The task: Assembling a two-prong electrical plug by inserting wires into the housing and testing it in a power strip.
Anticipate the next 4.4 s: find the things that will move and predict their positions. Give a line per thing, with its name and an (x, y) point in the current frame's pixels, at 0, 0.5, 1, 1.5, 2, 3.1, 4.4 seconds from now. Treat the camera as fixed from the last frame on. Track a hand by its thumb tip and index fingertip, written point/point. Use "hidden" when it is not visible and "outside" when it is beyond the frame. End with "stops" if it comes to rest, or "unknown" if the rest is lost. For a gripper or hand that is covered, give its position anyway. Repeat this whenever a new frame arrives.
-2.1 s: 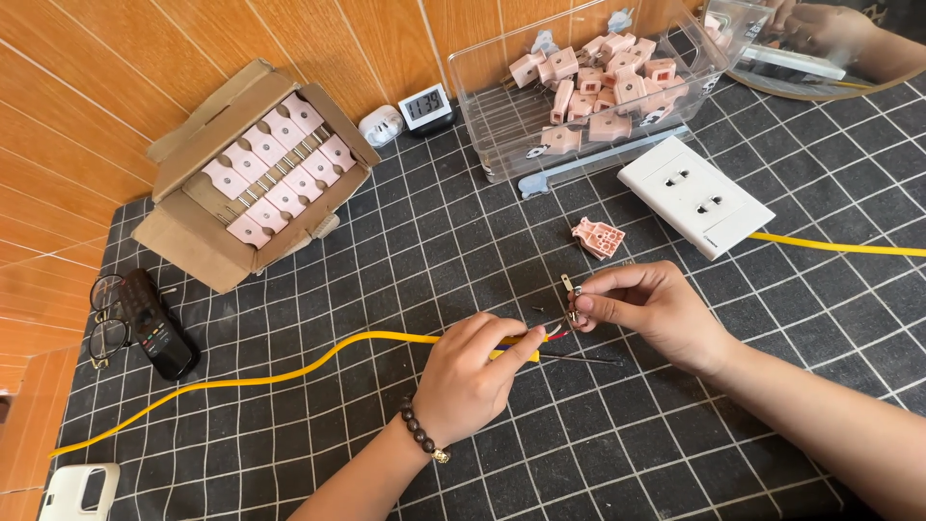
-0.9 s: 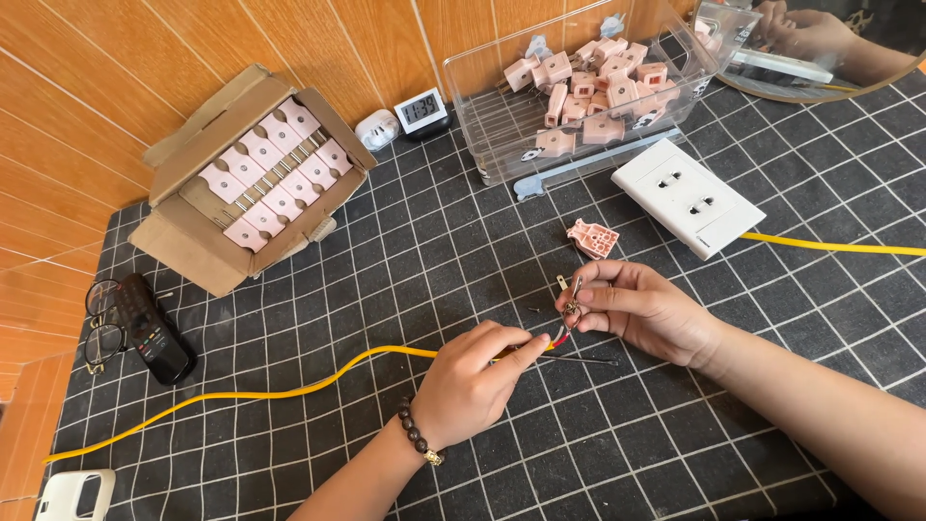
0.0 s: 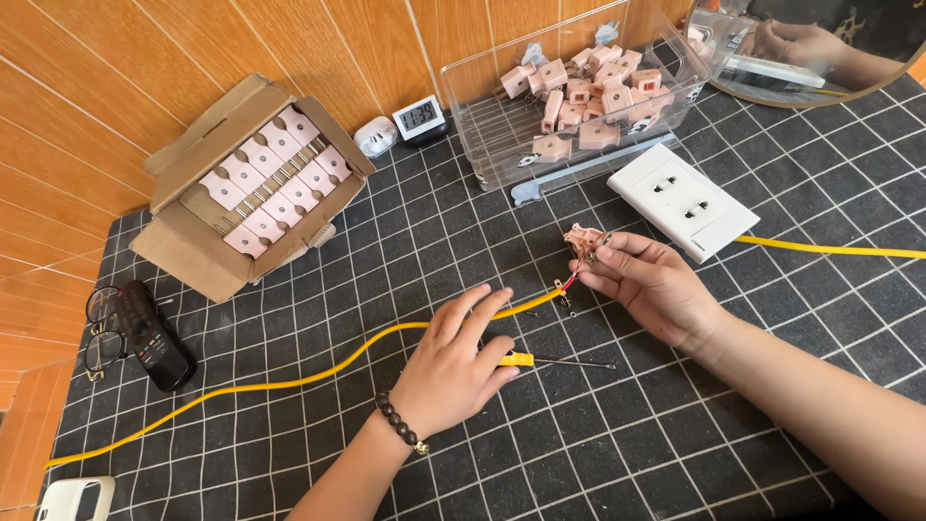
yellow cable with metal prongs: (373, 337) (357, 368) (358, 369) (357, 372) (359, 373) (367, 363) (370, 371)
yellow and blue screwdriver: (527, 359) (470, 298) (480, 321) (485, 322) (488, 328) (500, 360) (504, 370)
left hand: (518, 368)/(502, 350) (461, 311)/(463, 287) (470, 319)/(473, 313) (472, 327)/(487, 308) (473, 332)/(486, 315) (516, 357)/(513, 334) (515, 359)/(518, 347)
right hand: (605, 255)/(604, 247) (585, 270)/(580, 269) (581, 285)/(578, 284) (578, 293)/(577, 290) (578, 293)/(572, 290) (581, 274)/(576, 276) (578, 288)/(566, 277)

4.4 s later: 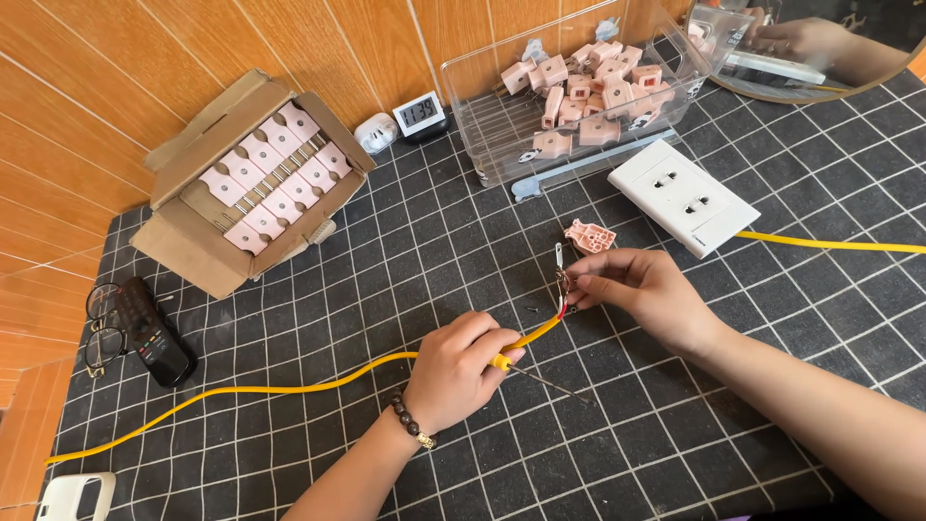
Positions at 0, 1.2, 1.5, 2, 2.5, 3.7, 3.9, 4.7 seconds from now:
yellow and blue screwdriver: (505, 363) (509, 371) (508, 370) (503, 363) (499, 360) (485, 320) (491, 317) (497, 321)
left hand: (515, 352)/(519, 340) (522, 354)/(520, 355) (520, 355)/(520, 355) (516, 349)/(515, 344) (519, 348)/(516, 331) (478, 318)/(484, 313) (491, 325)/(490, 294) (493, 335)/(497, 315)

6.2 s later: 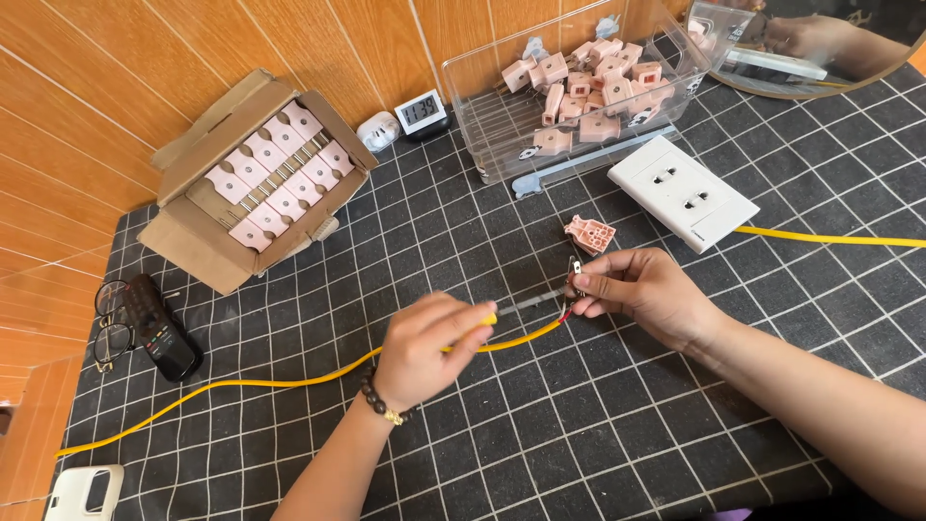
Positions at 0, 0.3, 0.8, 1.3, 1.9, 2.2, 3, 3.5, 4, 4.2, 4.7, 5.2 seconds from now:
yellow cable with metal prongs: (360, 360) (359, 362) (370, 362) (367, 368) (367, 367) (365, 370) (367, 383) (371, 383) (372, 384) (373, 388) (375, 387) (364, 413)
yellow and blue screwdriver: (489, 317) (460, 294) stops
pink ribbed plug housing half: (590, 233) (590, 233) (590, 233) (587, 237) (609, 273) (604, 275) (591, 279) (579, 289) (579, 293) (581, 289) (572, 302) (550, 365)
left hand: (487, 327)/(499, 309) (459, 300)/(465, 281) (520, 349)/(531, 337) (521, 346)/(525, 330) (516, 342)/(523, 330) (521, 346)/(527, 335) (527, 357)/(545, 329) (523, 353)/(550, 328) (521, 356)/(551, 334) (518, 355)/(549, 330) (540, 361)/(553, 342) (534, 341)/(539, 322)
right hand: (575, 283)/(568, 282) (572, 285)/(564, 285) (576, 283)/(564, 271) (588, 258)/(585, 228) (604, 285)/(579, 260) (596, 295)/(564, 263) (574, 299)/(555, 276) (575, 317)/(550, 285) (568, 305)/(561, 317) (574, 293)/(550, 288) (566, 301)/(544, 309) (534, 356)/(526, 385)

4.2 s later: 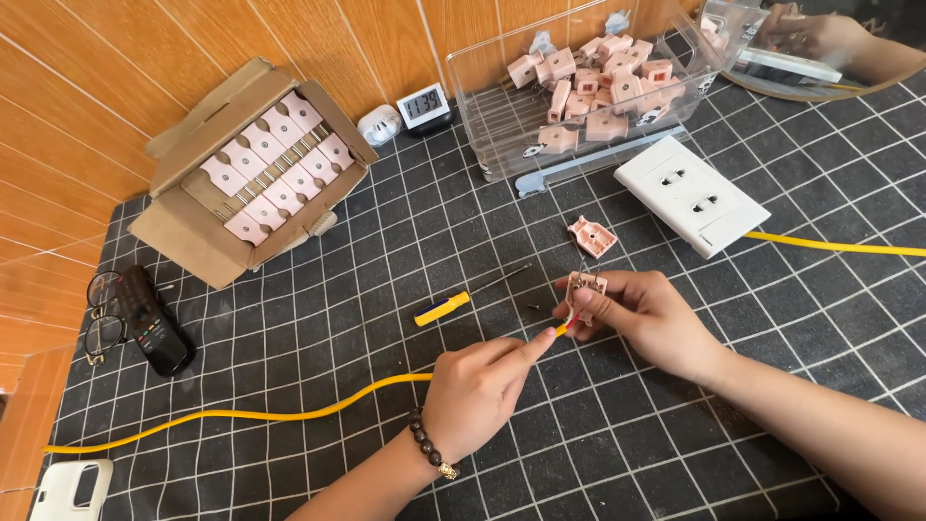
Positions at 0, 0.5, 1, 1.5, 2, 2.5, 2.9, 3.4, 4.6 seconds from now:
yellow cable with metal prongs: (372, 386) (374, 386) (362, 412) (364, 415) (424, 424) (418, 421) (356, 412) (353, 405) (377, 369)
pink ribbed plug housing half: (586, 291) (577, 304) (553, 368) (555, 363) (555, 366) (556, 364) (557, 343) (566, 338) (593, 292)
pink plug cover half: (593, 237) (593, 237) (593, 237) (593, 237) (598, 237) (520, 276) (500, 310) (545, 342) (592, 286)
left hand: (520, 356)/(552, 332) (543, 364)/(556, 344) (537, 343)/(542, 323) (542, 347)/(549, 329) (581, 269)/(588, 253) (519, 267)/(522, 261) (505, 318)/(501, 295) (549, 374)/(546, 327) (550, 347)/(549, 332)
right hand: (578, 295)/(554, 289) (571, 303)/(547, 310) (536, 359)/(528, 387) (529, 370)/(551, 393) (533, 368)/(555, 387) (538, 367)/(543, 382) (548, 336)/(534, 354) (548, 327)/(548, 350) (572, 283)/(556, 287)

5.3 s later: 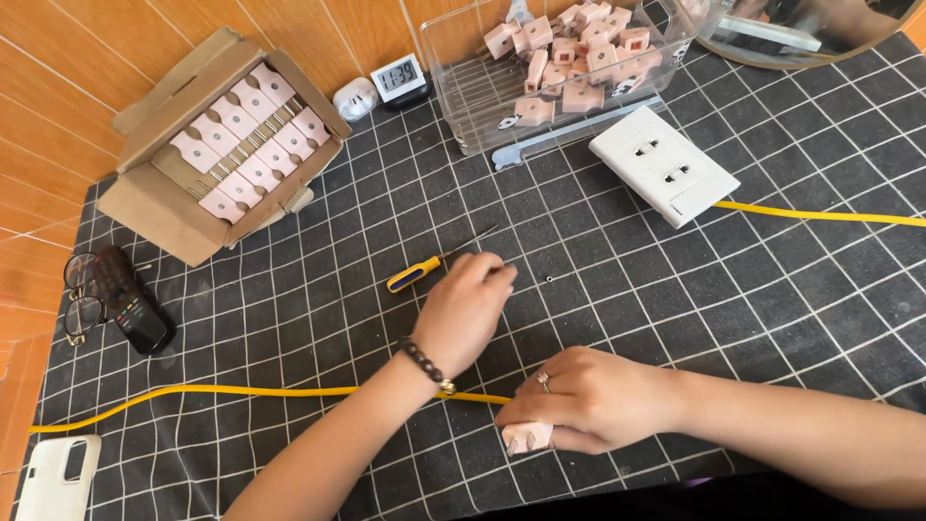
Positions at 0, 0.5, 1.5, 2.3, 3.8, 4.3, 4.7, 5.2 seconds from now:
yellow cable with metal prongs: (336, 391) (335, 377) (339, 357) (333, 358) (307, 356) (334, 343) stops
yellow and blue screwdriver: (433, 263) (433, 263) (433, 263) (433, 263) (442, 248) (466, 286) (470, 290) (478, 289)
pink ribbed plug housing half: (527, 440) (537, 303) (515, 297) (524, 306) (558, 237) (554, 240) stops
pink plug cover half: (527, 436) (537, 299) (511, 295) (521, 309) (555, 237) (551, 240) (548, 243) (537, 247)
left hand: (508, 290)/(510, 270) (494, 282)/(494, 272) (514, 300)/(512, 286) (524, 316)/(517, 288) (434, 261)/(428, 240) (463, 293)/(469, 287) (467, 298)/(473, 295) (482, 309)/(481, 272)
right hand: (532, 445)/(499, 421) (510, 331)/(505, 313) (522, 339)/(519, 227) (528, 291)/(519, 296) (548, 251)/(552, 242) (544, 259)/(550, 247) (539, 264)/(549, 250) (542, 267)/(550, 254)

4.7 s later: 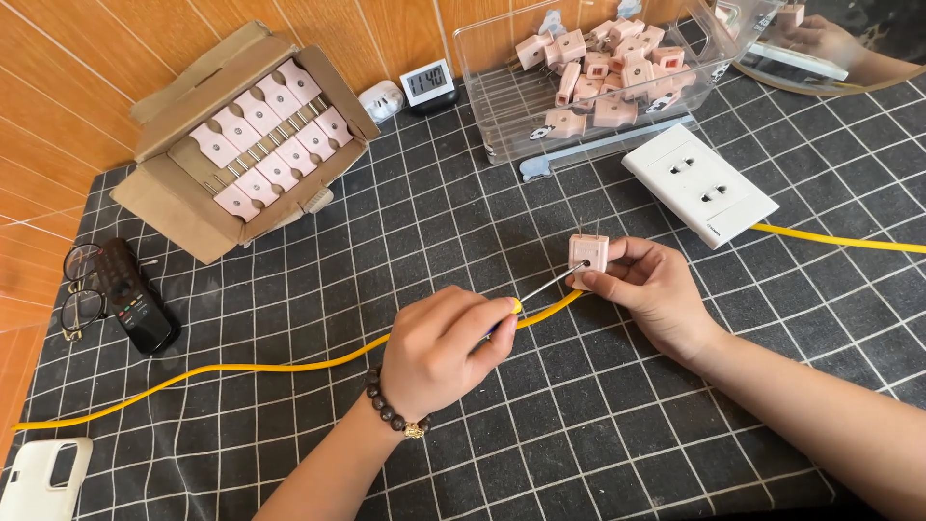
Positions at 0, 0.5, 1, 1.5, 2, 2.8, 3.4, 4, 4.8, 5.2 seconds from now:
yellow and blue screwdriver: (514, 305) (520, 305) (515, 303) (513, 307) (505, 300) (506, 301) (497, 293) (496, 292) (491, 277) (504, 298)
pink plug cover half: (586, 259) (574, 263) (575, 261) (573, 262) (571, 262) (568, 262) (567, 260) (572, 256) (584, 248) (587, 247)
left hand: (510, 314)/(518, 312) (522, 326)/(527, 287) (516, 320)/(512, 302) (509, 323)/(517, 320) (499, 313)/(506, 297) (511, 311)/(513, 292) (490, 298)/(499, 285) (489, 301)/(502, 281) (488, 288)/(488, 257) (501, 309)/(508, 287)
right hand: (574, 280)/(584, 266) (576, 284)/(585, 271) (577, 284)/(588, 273) (568, 289)/(583, 272) (567, 290)/(581, 274) (568, 286)/(579, 271) (568, 283)/(577, 264) (571, 277)/(582, 260) (578, 268)/(576, 236) (583, 267)/(574, 236)

